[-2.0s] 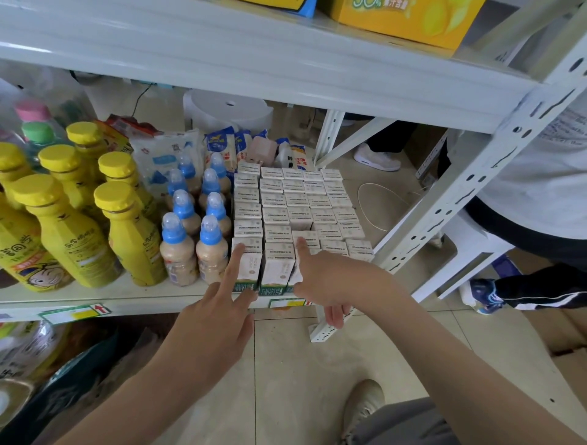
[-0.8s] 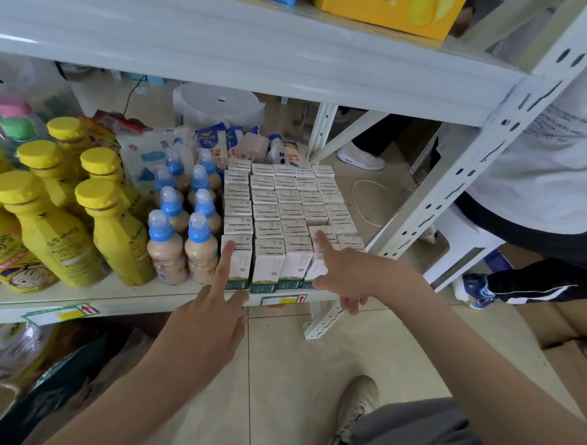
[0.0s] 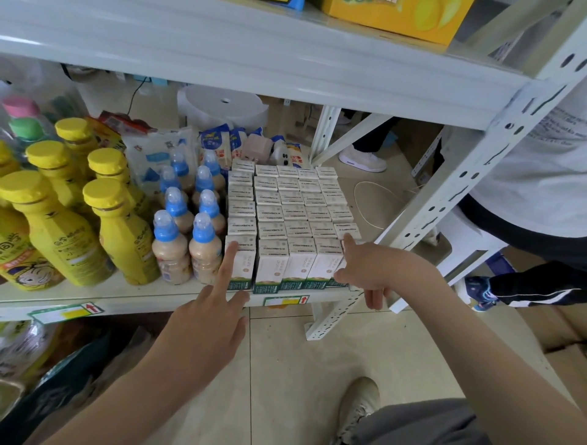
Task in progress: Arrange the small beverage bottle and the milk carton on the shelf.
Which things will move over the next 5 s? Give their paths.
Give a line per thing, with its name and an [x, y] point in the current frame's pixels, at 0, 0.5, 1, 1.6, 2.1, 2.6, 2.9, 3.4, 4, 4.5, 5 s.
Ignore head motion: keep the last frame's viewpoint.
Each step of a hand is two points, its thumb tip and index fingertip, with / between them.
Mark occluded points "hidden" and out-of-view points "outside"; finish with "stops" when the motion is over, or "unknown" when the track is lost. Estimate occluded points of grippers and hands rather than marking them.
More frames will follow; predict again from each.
left hand: [244, 333]/[245, 314] [243, 334]/[242, 316] [243, 334]/[240, 318] [237, 342]/[235, 324] [239, 337]/[236, 322] [238, 334]/[236, 321] [238, 337]/[236, 324] [241, 330]/[238, 319] [239, 340]/[236, 325] stops
right hand: [338, 269]/[347, 231] [316, 244]/[316, 201] [241, 238]/[247, 201] [235, 239]/[246, 206] [247, 234]/[262, 203] [265, 235]/[272, 205] [266, 235]/[271, 209] [283, 235]/[286, 210] [283, 241]/[289, 212] [296, 239]/[308, 213] [301, 238]/[315, 213]

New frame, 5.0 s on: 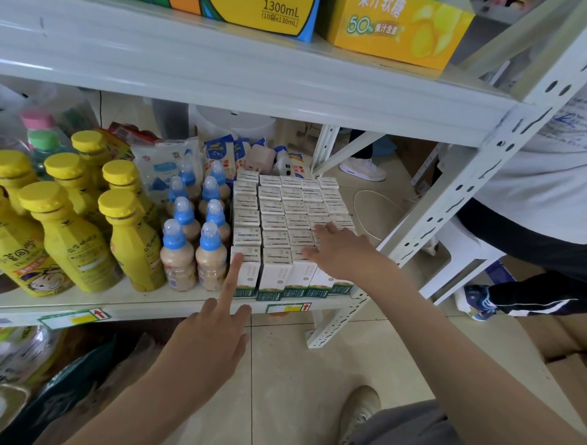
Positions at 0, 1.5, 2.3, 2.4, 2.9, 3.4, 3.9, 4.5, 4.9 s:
left hand: [243, 342]/[239, 331] [237, 351]/[238, 328] [232, 353]/[230, 334] [235, 352]/[232, 334] [234, 354]/[233, 335] [240, 348]/[236, 333] [237, 351]/[233, 335] stops
right hand: [304, 246]/[317, 222] [252, 234]/[255, 208] [246, 238]/[259, 212] [249, 236]/[263, 212] [252, 234]/[269, 214] [276, 232]/[293, 215] [290, 230]/[309, 217] [308, 226]/[329, 211] [309, 224]/[324, 207]

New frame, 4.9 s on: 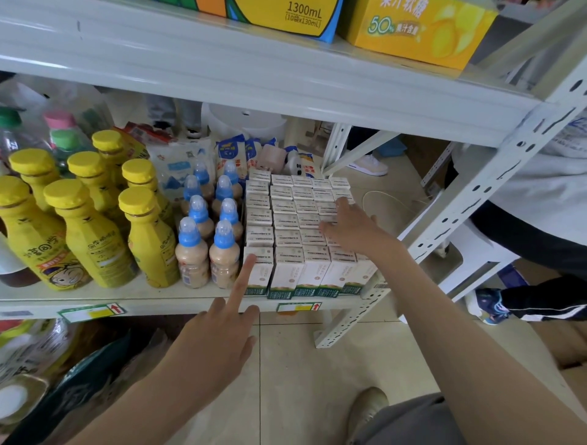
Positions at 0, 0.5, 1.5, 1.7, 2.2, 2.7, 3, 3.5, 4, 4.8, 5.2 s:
left hand: [248, 352]/[247, 336] [254, 337]/[252, 324] [245, 353]/[245, 335] [252, 342]/[251, 325] [253, 346]/[251, 331] [255, 336]/[252, 322] [253, 339]/[247, 326] [256, 333]/[255, 320] [249, 334]/[246, 325] [253, 320]/[251, 300] [250, 321]/[251, 298]
right hand: [320, 224]/[336, 207] [318, 222]/[335, 204] [294, 221]/[306, 202] [293, 221]/[305, 203] [287, 225]/[289, 209] [262, 234]/[264, 205] [268, 226]/[271, 200] [295, 215]/[309, 199] [299, 221]/[313, 205] [299, 223]/[311, 210] [298, 229]/[310, 218]

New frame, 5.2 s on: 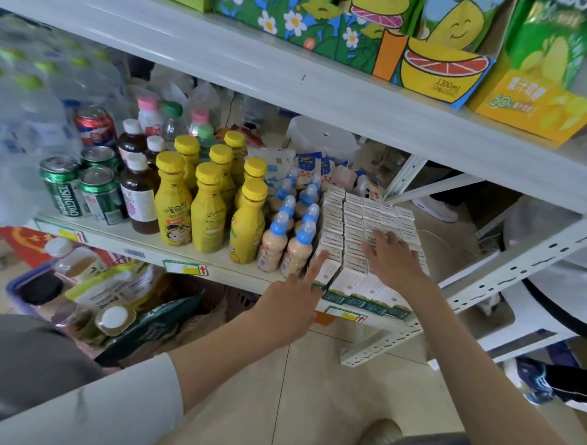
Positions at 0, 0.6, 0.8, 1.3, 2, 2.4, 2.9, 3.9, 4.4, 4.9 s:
left hand: [315, 309]/[317, 291] [318, 307]/[320, 292] [318, 308]/[319, 294] [320, 303]/[321, 290] [320, 300]/[324, 280] [322, 298]/[322, 282] unknown

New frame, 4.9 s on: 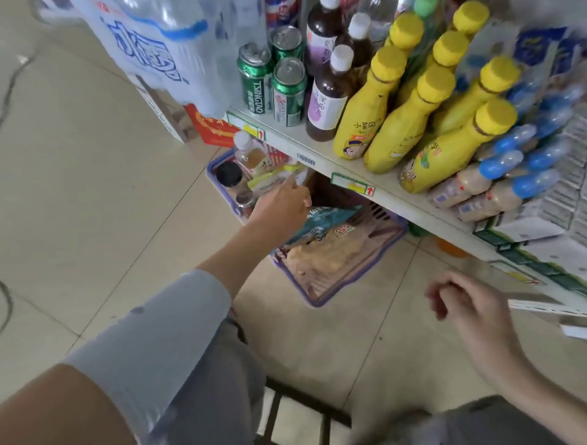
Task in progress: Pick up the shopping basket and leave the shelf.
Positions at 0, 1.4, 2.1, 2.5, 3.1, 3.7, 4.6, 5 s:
pink shopping basket with purple rim: [307, 218] [304, 218] [298, 255] [297, 272] [295, 270] [291, 271] [151, 306] hidden

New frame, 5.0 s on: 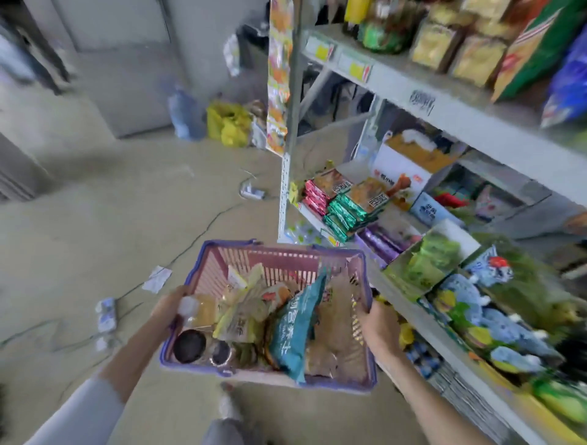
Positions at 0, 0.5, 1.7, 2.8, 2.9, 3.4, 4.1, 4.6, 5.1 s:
pink shopping basket with purple rim: [275, 314] [200, 214] [156, 111] [209, 95] [216, 97] [252, 131] [272, 182] [271, 197] [279, 206]
left hand: [190, 290]/[188, 298] [83, 199]/[75, 197] [65, 106]/[63, 100] [165, 82]/[164, 84] [176, 84]/[176, 86] [229, 111]/[224, 117] [254, 164]/[251, 169] [255, 180]/[250, 186] [257, 188]/[255, 194]
right hand: [355, 305]/[365, 321] [293, 178]/[311, 210] [229, 97]/[240, 115] [265, 102]/[263, 107] [269, 107]/[265, 113] [285, 146]/[281, 158] [298, 199]/[292, 206] [295, 214]/[297, 219] [303, 224]/[305, 227]

